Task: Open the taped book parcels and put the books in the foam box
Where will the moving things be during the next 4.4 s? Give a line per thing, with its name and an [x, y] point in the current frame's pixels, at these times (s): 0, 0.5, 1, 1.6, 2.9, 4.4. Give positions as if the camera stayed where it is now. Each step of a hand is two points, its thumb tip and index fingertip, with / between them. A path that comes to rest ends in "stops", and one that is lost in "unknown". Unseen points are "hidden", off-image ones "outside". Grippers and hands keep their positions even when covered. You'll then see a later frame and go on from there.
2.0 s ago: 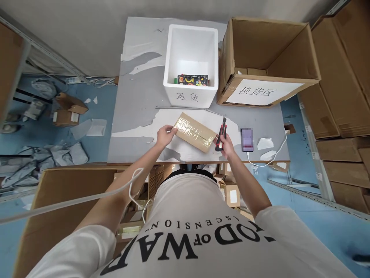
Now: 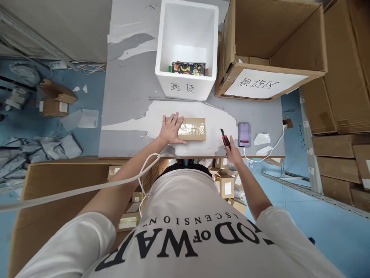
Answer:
small taped cardboard parcel: [191, 129] [185, 130] [183, 130] [183, 127] [182, 127] [186, 127]
red and black utility knife: [226, 141] [221, 139] [218, 152] stops
left hand: [187, 141]/[183, 117] [184, 149]/[183, 134] [184, 152]/[183, 136] [182, 152]/[183, 136] [176, 138]/[178, 135] [180, 143]/[164, 121]
right hand: [224, 147]/[228, 137] [220, 146]/[224, 137] [185, 129]/[182, 120] [187, 109]/[191, 106] [191, 137]/[189, 138] [182, 132]/[176, 130]

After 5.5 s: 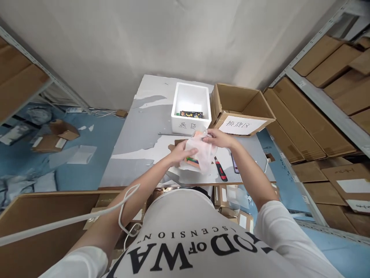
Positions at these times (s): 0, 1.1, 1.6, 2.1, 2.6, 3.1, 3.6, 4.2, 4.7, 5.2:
pink illustrated book: [197, 152] [199, 174] [207, 150] [208, 144] [205, 155] [206, 154] [204, 151] [206, 155] [200, 152] [201, 154]
white translucent sleeve: [198, 153] [202, 172] [189, 169] [159, 164] [137, 161] stops
left hand: [196, 149]/[194, 142] [189, 178]/[193, 173] [177, 177]/[180, 172] unknown
right hand: [203, 139]/[203, 140] [211, 161]/[206, 160] [214, 143]/[212, 144] [218, 140]/[215, 140] [210, 142]/[205, 142] [217, 142]/[214, 141] [212, 139]/[209, 140] [210, 139]/[205, 138] [205, 139]/[205, 141] [202, 140]/[203, 143]

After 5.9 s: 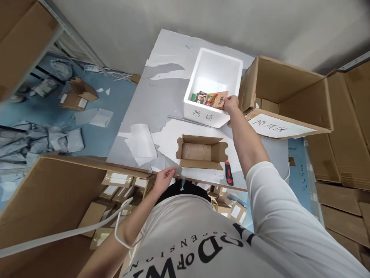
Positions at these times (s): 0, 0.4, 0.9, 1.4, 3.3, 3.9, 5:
small taped cardboard parcel: [201, 152] [202, 153] [204, 157] [203, 157] [194, 157] [197, 156] [200, 157]
red and black utility knife: [228, 172] [228, 172] [228, 172] [228, 172] [188, 150] [190, 150] [233, 165]
pink illustrated book: [210, 120] [211, 102] stops
left hand: [176, 171]/[176, 169] [182, 167]/[182, 162] [182, 159]/[182, 158] [182, 166]/[181, 160] [183, 154]/[178, 149] [182, 153]/[178, 149] [181, 152]/[179, 151]

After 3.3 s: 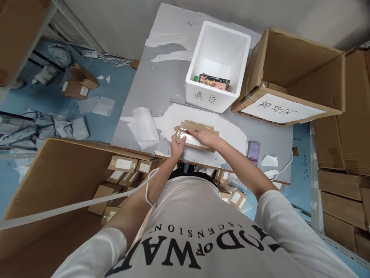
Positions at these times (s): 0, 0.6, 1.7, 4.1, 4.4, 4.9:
small taped cardboard parcel: [196, 137] [198, 136] [201, 138] hidden [254, 240] hidden
red and black utility knife: [190, 132] [192, 133] [234, 150] [233, 156] stops
white translucent sleeve: [145, 127] [145, 127] [145, 127] [240, 187] [260, 189] hidden
left hand: [185, 137]/[180, 132] [184, 135]/[179, 132] [182, 135]/[180, 135] [241, 210]/[240, 195] [241, 182]/[241, 168] [171, 136]/[164, 123]
right hand: [195, 136]/[186, 130] [200, 138]/[189, 133] [232, 157]/[233, 149] unknown

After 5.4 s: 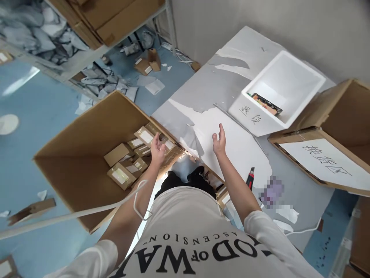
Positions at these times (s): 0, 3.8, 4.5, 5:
taped cardboard parcel with white label: hidden [198, 147] [236, 149] [236, 150]
right hand: [214, 134]/[220, 123] [202, 169]/[209, 158] [239, 166]/[241, 161] [242, 174]/[241, 170]

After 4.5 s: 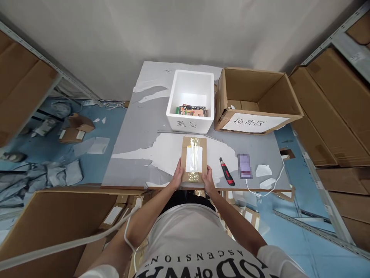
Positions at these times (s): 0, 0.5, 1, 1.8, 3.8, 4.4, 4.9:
left hand: [181, 166]/[181, 157] [179, 148]/[180, 145] [181, 140]/[183, 137] [168, 173]/[167, 165] [169, 172]/[170, 168] [170, 158]/[167, 168] [170, 175]/[171, 169]
right hand: [203, 172]/[205, 164] [211, 175]/[211, 170] [209, 176]/[210, 171] [212, 159]/[213, 154] [207, 173]/[205, 169] [208, 162]/[208, 167] [206, 177]/[207, 167]

